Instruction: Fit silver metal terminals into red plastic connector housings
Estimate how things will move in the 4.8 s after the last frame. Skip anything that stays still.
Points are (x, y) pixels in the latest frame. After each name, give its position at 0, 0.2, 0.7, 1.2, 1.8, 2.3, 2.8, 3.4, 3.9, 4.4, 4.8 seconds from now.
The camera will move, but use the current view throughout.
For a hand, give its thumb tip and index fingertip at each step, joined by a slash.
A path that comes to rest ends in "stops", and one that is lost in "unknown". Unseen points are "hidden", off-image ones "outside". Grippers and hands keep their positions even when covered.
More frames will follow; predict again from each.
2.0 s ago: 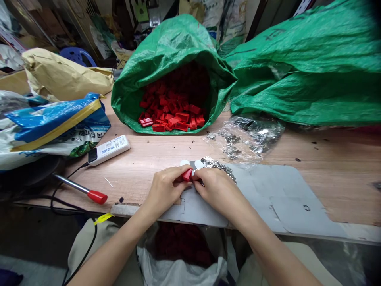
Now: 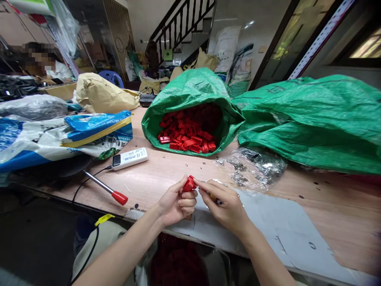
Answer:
red plastic connector housing: hidden hidden hidden hidden (196, 133) (199, 175) (199, 185) stops
small yellow-handled screwdriver: (211, 196) (210, 196) (211, 196) (221, 177) hidden hidden hidden hidden (216, 181) (217, 187) (215, 184)
left hand: (188, 175)/(186, 192) (187, 175)/(185, 192) (187, 175)/(187, 191) (203, 254)/(199, 257) (192, 180)/(194, 175) (202, 182)/(201, 170) (203, 188)/(205, 179) (202, 190)/(204, 179) (200, 189)/(203, 178) (201, 192)/(206, 182) (201, 189)/(203, 178)
right hand: (203, 191)/(191, 180) (202, 191)/(191, 179) (203, 187)/(193, 179) (209, 172)/(210, 163) (193, 135)/(192, 134) (201, 174)/(205, 180) (230, 167)/(227, 169) (238, 164)/(241, 173) (207, 177)/(210, 187) (208, 181)/(210, 191) (205, 179)/(204, 184)

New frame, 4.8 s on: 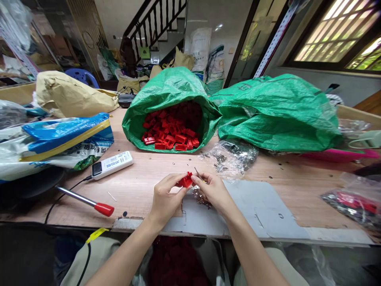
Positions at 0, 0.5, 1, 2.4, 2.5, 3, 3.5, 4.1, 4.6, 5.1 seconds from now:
red plastic connector housing: (186, 181) (188, 182) (188, 182) (191, 183) (189, 183) (191, 185) (176, 177) (180, 178) (187, 185) (189, 183)
small yellow-handled screwdriver: (201, 178) (202, 182) (204, 180) (208, 178) (205, 179) (204, 180) (198, 191) (201, 191) (206, 191) (206, 190)
left hand: (189, 185)/(190, 173) (186, 185)/(193, 175) (186, 186)/(192, 175) (189, 188)/(195, 176) (189, 187)/(194, 176) (193, 190)/(193, 178) (180, 181)/(179, 169) (182, 181)/(178, 171) (192, 187)/(188, 177) (194, 185)/(191, 173)
right hand: (191, 175)/(192, 179) (195, 177)/(196, 186) (196, 179)/(196, 185) (196, 177)/(201, 187) (195, 176)/(201, 185) (196, 182)/(203, 191) (196, 192)/(197, 196) (198, 192)/(197, 193) (201, 191)/(201, 194) (201, 190)/(199, 194)

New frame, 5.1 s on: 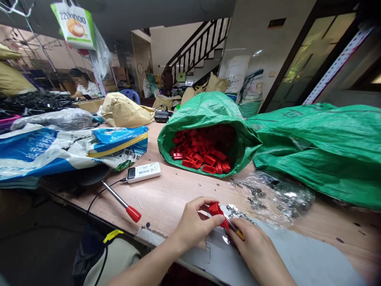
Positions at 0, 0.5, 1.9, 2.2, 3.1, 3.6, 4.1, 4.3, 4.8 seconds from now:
red plastic connector housing: (218, 214) (220, 215) (222, 221) (221, 220) (219, 244) (217, 249) stops
small yellow-handled screwdriver: (236, 230) (239, 226) (246, 223) (245, 221) (248, 240) (246, 268) stops
left hand: (225, 219)/(220, 204) (225, 218)/(220, 204) (224, 229)/(225, 217) (224, 227)/(225, 216) (224, 252)/(228, 238) (220, 258)/(226, 245) (218, 255)/(227, 247) (218, 256)/(225, 246) (220, 258)/(227, 247)
right hand: (230, 227)/(227, 232) (233, 221)/(226, 220) (231, 215)/(229, 207) (230, 213)/(229, 207) (240, 236)/(232, 232) (238, 261)/(229, 264) (236, 262)/(231, 269) (235, 261)/(231, 268) (235, 261)/(234, 271)

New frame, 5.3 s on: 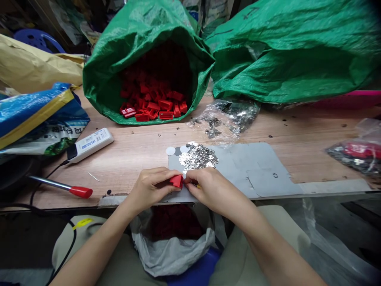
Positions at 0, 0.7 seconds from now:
red plastic connector housing: (176, 181) (160, 158)
small yellow-handled screwdriver: (194, 184) (185, 170)
left hand: (179, 185)/(185, 176) (155, 150)/(162, 156)
right hand: (191, 184)/(191, 190) (178, 168)/(170, 152)

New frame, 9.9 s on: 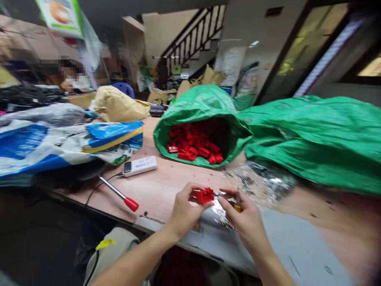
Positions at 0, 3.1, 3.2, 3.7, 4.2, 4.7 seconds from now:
red plastic connector housing: (204, 196) (211, 199) (209, 202) (210, 207) (210, 204) (199, 201)
small yellow-handled screwdriver: (233, 205) hidden (229, 204) (234, 209) (233, 208) (221, 213)
left hand: (216, 202)/(207, 190) (226, 212)/(215, 196) (222, 209)/(213, 199) (220, 216)/(212, 202) (219, 215)/(206, 202) (207, 208)/(201, 199)

